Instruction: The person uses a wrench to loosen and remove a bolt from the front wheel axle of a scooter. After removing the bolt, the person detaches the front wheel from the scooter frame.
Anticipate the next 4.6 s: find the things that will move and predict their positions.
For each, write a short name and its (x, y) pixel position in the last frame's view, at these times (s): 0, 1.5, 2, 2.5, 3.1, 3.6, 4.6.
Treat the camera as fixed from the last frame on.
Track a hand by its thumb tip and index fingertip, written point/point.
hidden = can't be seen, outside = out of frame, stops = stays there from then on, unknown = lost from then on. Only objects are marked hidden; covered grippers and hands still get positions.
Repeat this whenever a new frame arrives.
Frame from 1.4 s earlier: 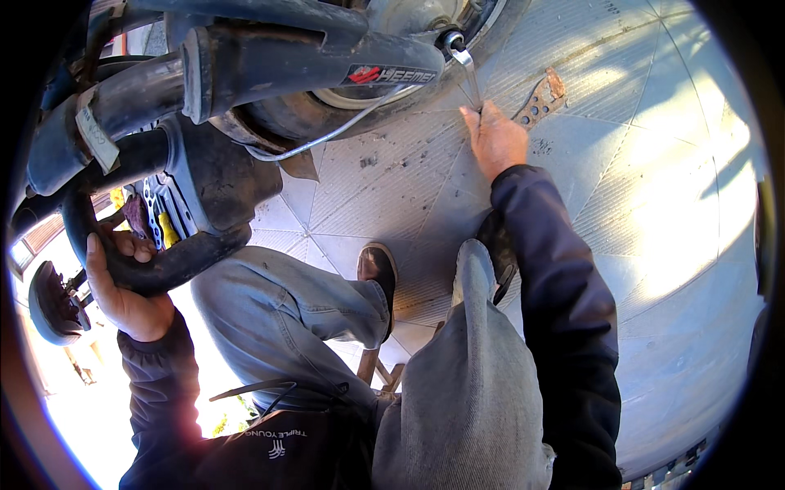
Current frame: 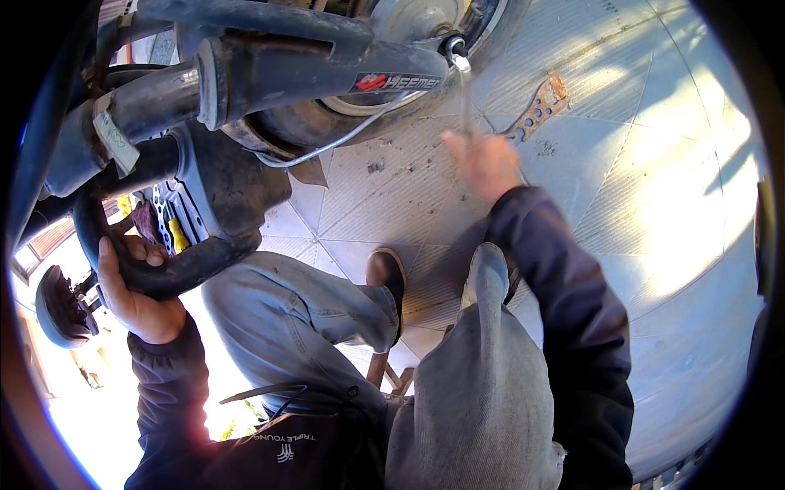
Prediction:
silver offset ring wrench: (467, 100) (468, 104) (494, 76) (451, 114) (428, 123) (501, 68) (444, 105)
right hand: (451, 135)/(462, 140) (469, 142)/(471, 148) (509, 100)/(517, 98) (445, 148)/(443, 163) (417, 163)/(403, 187) (524, 80)/(538, 86) (429, 119)/(440, 125)

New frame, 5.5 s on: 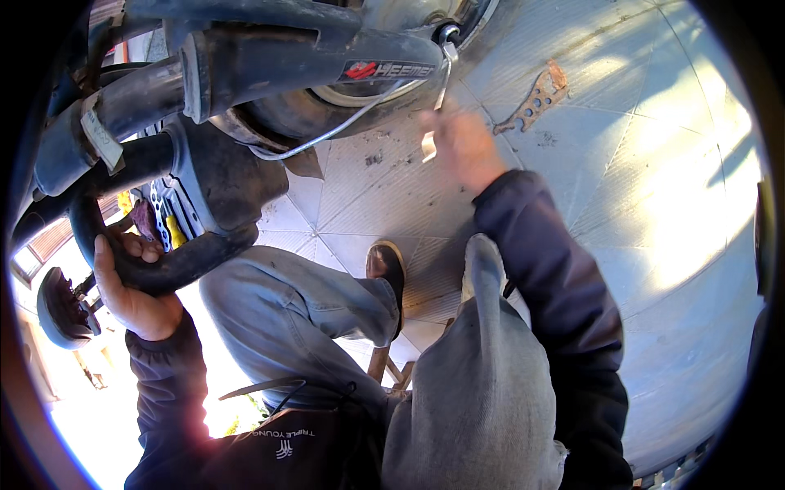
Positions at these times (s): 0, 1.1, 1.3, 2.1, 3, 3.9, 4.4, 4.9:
silver offset ring wrench: (439, 100) (420, 104) (472, 84) (495, 55) (434, 110) (501, 54) (462, 94) (466, 89)
right hand: (431, 111)/(438, 117) (405, 120)/(413, 134) (455, 100)/(470, 104) (500, 74)/(515, 68) (416, 129)/(424, 136) (509, 75)/(522, 77) (450, 116)/(463, 117) (454, 112)/(467, 119)

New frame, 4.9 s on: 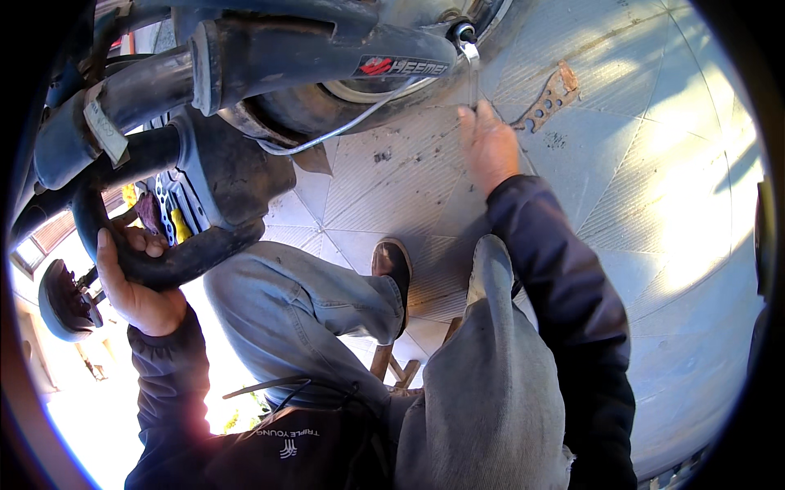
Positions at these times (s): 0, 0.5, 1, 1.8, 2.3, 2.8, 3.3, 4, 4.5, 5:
silver offset ring wrench: (475, 88) (450, 106) (437, 110) (502, 110) (502, 84) (511, 49) (477, 82) (496, 67) (459, 98) (435, 109)
right hand: (462, 111)/(476, 118) (434, 123)/(430, 150) (417, 120)/(407, 147) (502, 138)/(505, 157) (509, 105)/(510, 126) (523, 62)/(528, 59) (479, 93)/(459, 119) (503, 79)/(505, 99) (460, 111)/(434, 149) (417, 128)/(391, 171)

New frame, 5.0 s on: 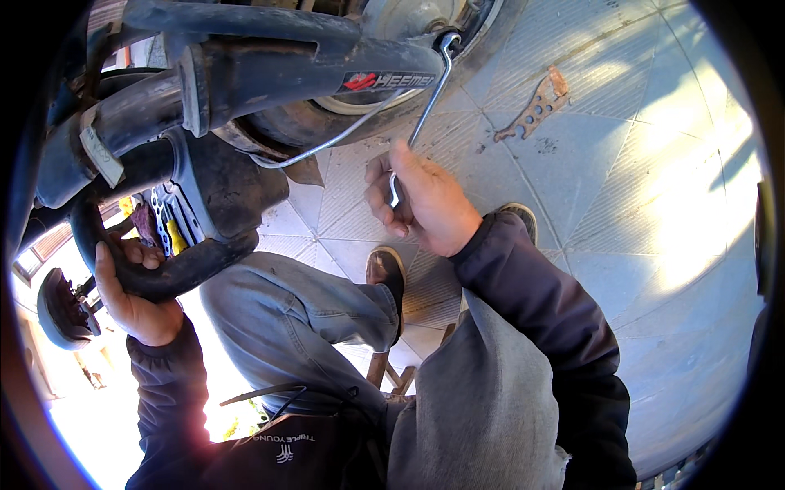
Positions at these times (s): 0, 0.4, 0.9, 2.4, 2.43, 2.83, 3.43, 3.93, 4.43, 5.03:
silver offset ring wrench: (422, 119) (446, 118) (502, 116) (483, 86) (474, 93) (449, 112) (504, 107) (510, 51) (430, 114) (506, 109)
right hand: (405, 138)/(380, 182) (419, 148)/(420, 166) (495, 147)/(500, 154) (485, 101)/(489, 111) (470, 113)/(473, 133) (449, 132)/(432, 182) (507, 129)/(511, 150) (527, 61)/(547, 62) (428, 129)/(414, 180) (502, 130)/(503, 149)

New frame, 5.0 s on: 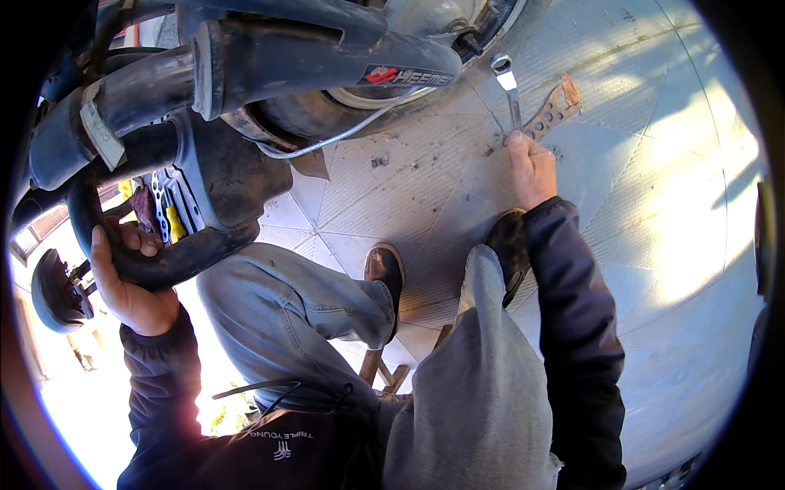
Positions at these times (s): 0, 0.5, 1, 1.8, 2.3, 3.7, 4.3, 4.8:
silver offset ring wrench: (515, 114) (519, 69) (453, 112) (503, 131) (522, 68) (451, 117) (462, 111) (416, 98)
right hand: (510, 134)/(509, 154) (533, 85)/(548, 91) (444, 124)/(436, 167) (502, 151)/(497, 174) (530, 81)/(549, 85) (451, 132)/(436, 181) (441, 132)/(436, 158) (428, 77)/(407, 120)

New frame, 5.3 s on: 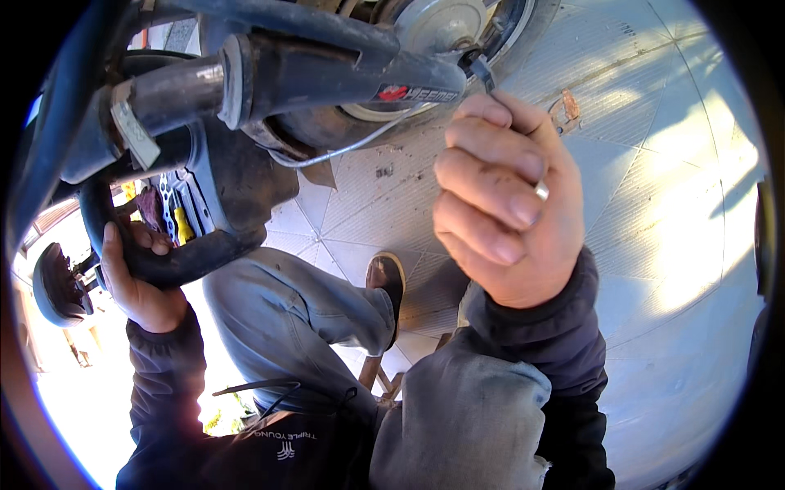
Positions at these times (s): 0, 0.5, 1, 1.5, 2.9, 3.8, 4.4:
silver offset ring wrench: (495, 98) (453, 142) (553, 120) (513, 112) (519, 142) (511, 89) (451, 129)
right hand: (505, 97)/(494, 129) (415, 179)/(413, 215) (514, 168)/(506, 175) (514, 135)/(531, 142) (481, 161)/(467, 188) (510, 107)/(528, 110) (424, 154)/(423, 184)

